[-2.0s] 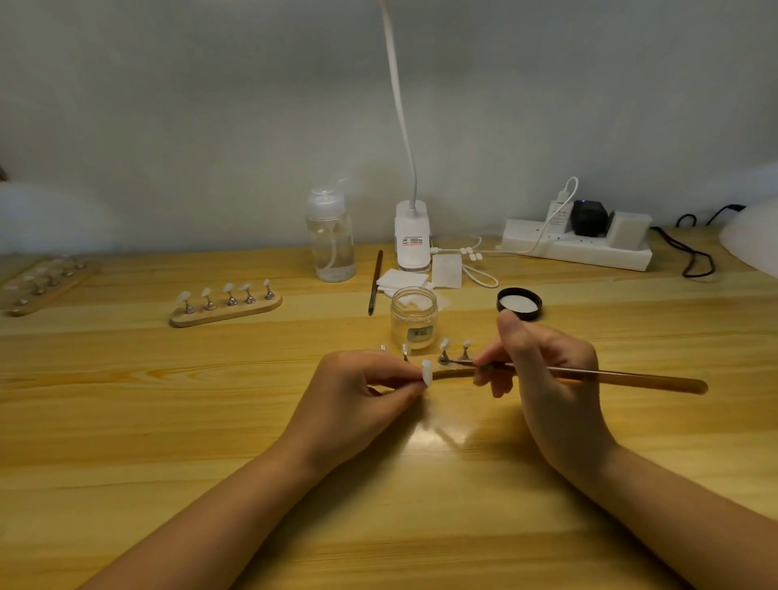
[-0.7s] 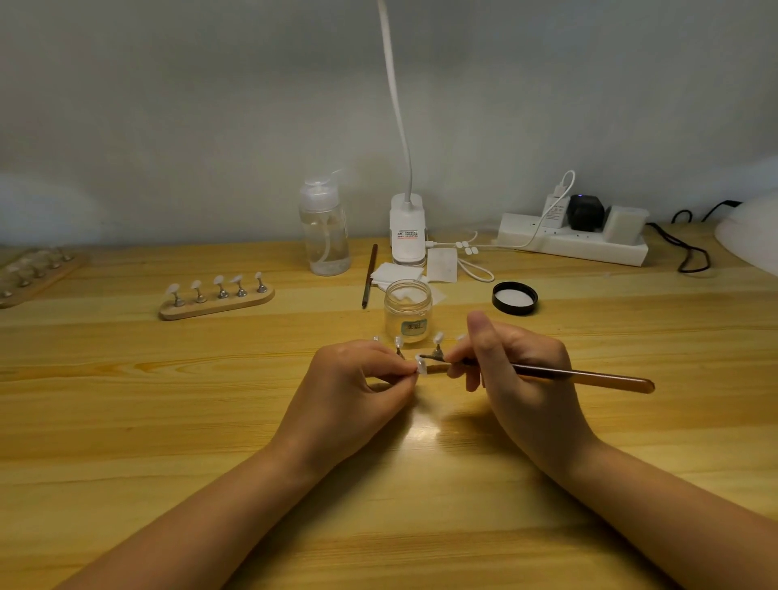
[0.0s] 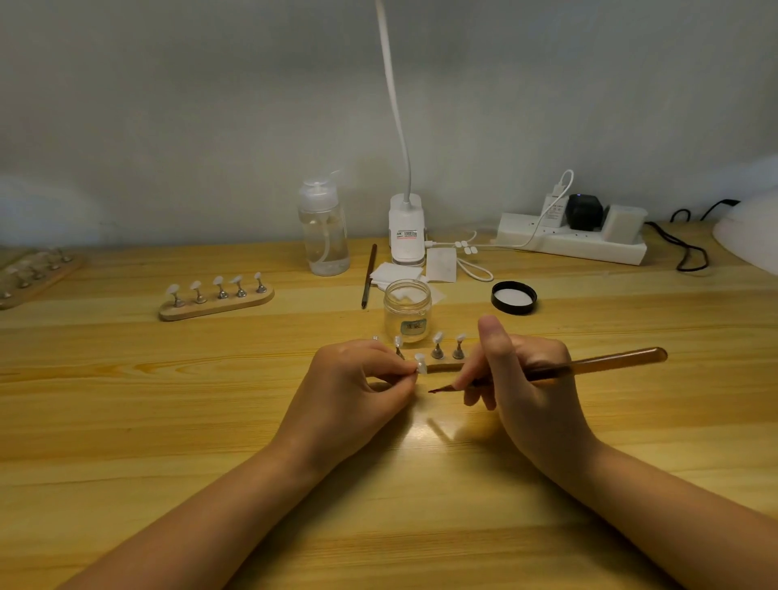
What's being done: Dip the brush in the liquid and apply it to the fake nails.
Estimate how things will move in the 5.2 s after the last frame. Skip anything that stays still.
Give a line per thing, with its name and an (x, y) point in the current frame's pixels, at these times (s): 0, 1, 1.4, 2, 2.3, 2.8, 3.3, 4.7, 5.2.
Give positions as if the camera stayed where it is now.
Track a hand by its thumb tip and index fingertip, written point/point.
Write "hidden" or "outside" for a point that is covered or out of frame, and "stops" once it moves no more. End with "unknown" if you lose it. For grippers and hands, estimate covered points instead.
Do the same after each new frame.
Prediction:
brown-handled nail brush: (548, 371) (553, 370) (553, 368) (536, 368) (547, 369) (577, 354) (556, 370) (552, 373) (553, 359)
fake nail on metal peg: (421, 364) (421, 364) (421, 364) (420, 364) (421, 364) (428, 366) (416, 350) (416, 350) (406, 340)
left hand: (417, 378)/(426, 358) (418, 376)/(428, 358) (418, 376)/(428, 359) (416, 377)/(427, 359) (418, 373)/(429, 359) (418, 375)/(430, 357) (411, 357)/(421, 339) (408, 362)/(419, 348) (402, 349)/(410, 334)
right hand: (481, 324)/(453, 381) (490, 318)/(454, 370) (493, 319)/(457, 373) (460, 313)/(438, 356) (481, 315)/(448, 361) (527, 298)/(484, 348) (492, 313)/(456, 340) (481, 320)/(452, 364) (454, 318)/(458, 323)

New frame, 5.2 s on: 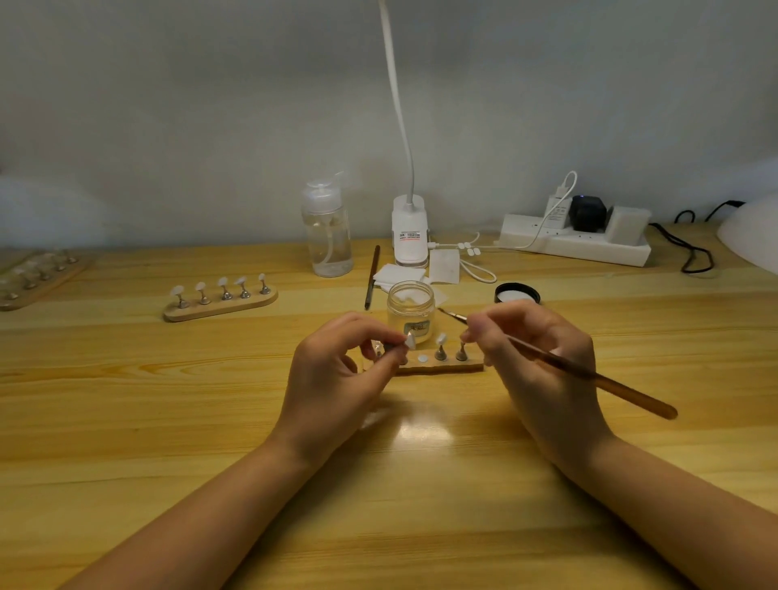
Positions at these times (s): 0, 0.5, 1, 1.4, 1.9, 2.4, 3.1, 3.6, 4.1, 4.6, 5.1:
brown-handled nail brush: (557, 361) (484, 237) (450, 238) (488, 237) (548, 242) (556, 360) (538, 362) (549, 362) (551, 361) (551, 352) (541, 350)
fake nail on metal peg: (410, 342) (384, 330) (371, 317) (379, 318) (395, 326) (419, 352) (420, 354) (419, 357) (418, 355) (417, 351) (417, 348)
left hand: (405, 351)/(414, 336) (385, 335)/(390, 321) (384, 328)/(377, 314) (387, 330)/(384, 312) (399, 335)/(403, 316) (413, 364)/(422, 346) (413, 366)/(425, 354) (415, 368)/(428, 355) (411, 370)/(423, 359) (414, 363)/(426, 350) (414, 363)/(428, 347)
right hand: (458, 320)/(462, 325) (420, 233)/(443, 255) (395, 246)/(425, 262) (436, 227)/(456, 254) (496, 210)/(496, 243) (505, 306)/(461, 340) (482, 318)/(446, 347) (491, 314)/(458, 355) (503, 315)/(461, 355) (489, 304)/(456, 338) (487, 303)/(450, 335)

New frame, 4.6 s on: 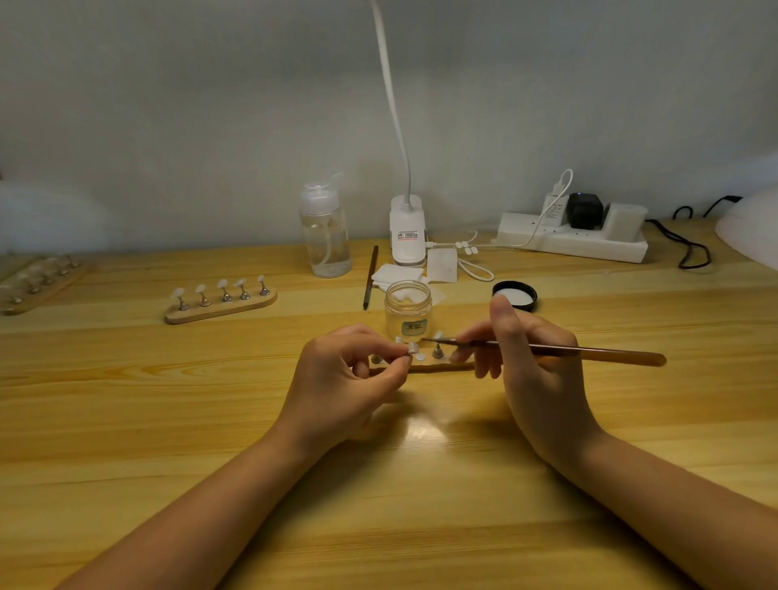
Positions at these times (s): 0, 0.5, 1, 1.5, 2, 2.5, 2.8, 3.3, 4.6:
brown-handled nail brush: (545, 349) (535, 347) (537, 353) (540, 352) (540, 360) (545, 355) (535, 352) (540, 352) (536, 371)
right hand: (483, 302)/(451, 337) (481, 301)/(445, 334) (481, 312)/(448, 348) (479, 309)/(446, 346) (477, 314)/(449, 357) (492, 314)/(456, 350) (479, 312)/(444, 339) (484, 307)/(453, 348) (455, 343)/(440, 364)

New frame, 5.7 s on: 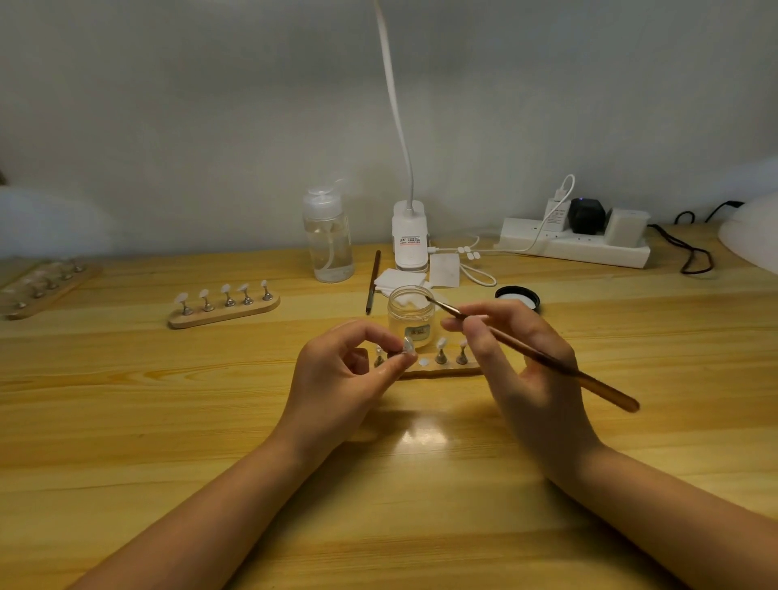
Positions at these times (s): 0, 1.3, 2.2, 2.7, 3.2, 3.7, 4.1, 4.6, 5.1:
brown-handled nail brush: (532, 353) (486, 344) (487, 348) (488, 352) (501, 355) (516, 350) (504, 258) (432, 254) (469, 243)
fake nail on metal peg: (408, 347) (427, 336) (422, 353) stops
fake nail on metal peg: (441, 349) (441, 349) (441, 349) (439, 350) (438, 347) (409, 340) (389, 330) stops
left hand: (419, 362)/(412, 349) (413, 370)/(398, 314) (409, 372)/(399, 329) (407, 372)/(398, 329) (424, 364)/(409, 316) (419, 348)/(419, 323) (395, 340)/(398, 317) stops
right hand: (463, 322)/(457, 313) (420, 348)/(431, 304) (421, 363)/(430, 317) (432, 359)/(438, 329) (427, 357)/(438, 318) (454, 322)/(450, 294) (454, 223)/(432, 254) (378, 263)/(409, 276) (416, 235)/(441, 253)

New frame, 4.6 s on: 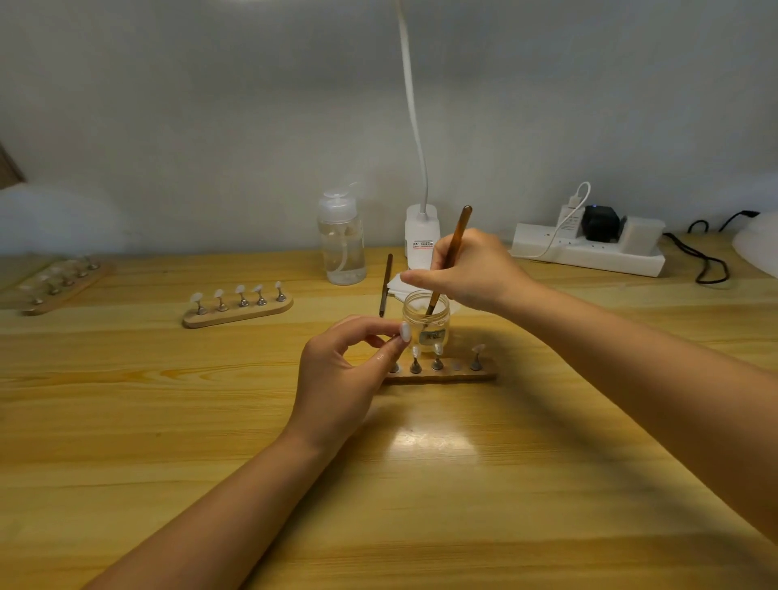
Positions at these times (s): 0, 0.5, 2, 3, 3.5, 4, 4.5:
brown-handled nail brush: (450, 259) (487, 249) (534, 385) stops
fake nail on metal peg: (405, 332) (405, 331) (423, 339) stops
left hand: (412, 339)/(417, 321) (409, 341)/(413, 322) (418, 349)/(427, 327) stops
right hand: (395, 267)/(426, 281) (434, 240)/(459, 259) (477, 321)/(451, 343) (484, 322)/(452, 345) stops

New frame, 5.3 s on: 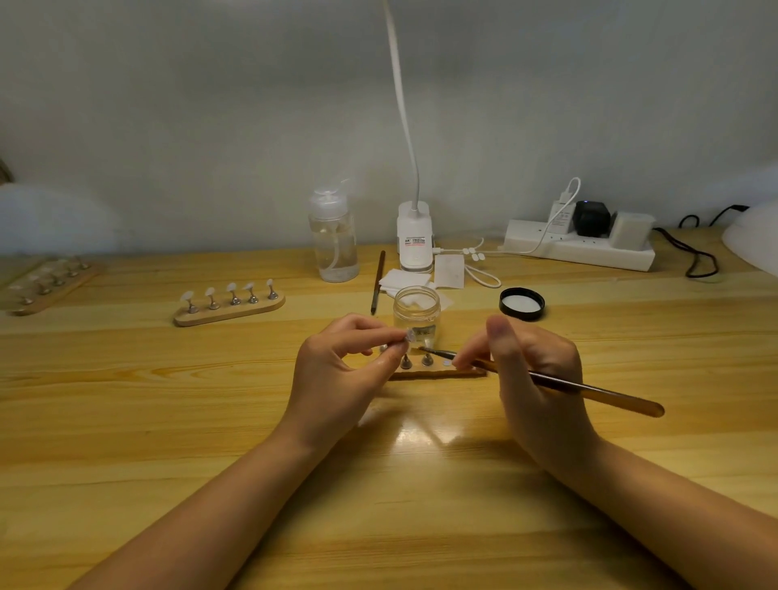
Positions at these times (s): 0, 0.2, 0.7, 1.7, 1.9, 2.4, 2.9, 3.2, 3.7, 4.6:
brown-handled nail brush: (543, 381) (520, 376) (526, 375) (549, 371) (544, 372) (528, 391) (527, 385) (519, 380) (519, 377) (541, 376)
right hand: (502, 313)/(459, 353) (475, 317)/(441, 339) (488, 314)/(448, 341) (506, 314)/(470, 359) (508, 307)/(466, 343) (475, 323)/(440, 362) (481, 320)/(443, 356) (480, 317)/(442, 348) (483, 316)/(444, 343) (500, 314)/(457, 350)

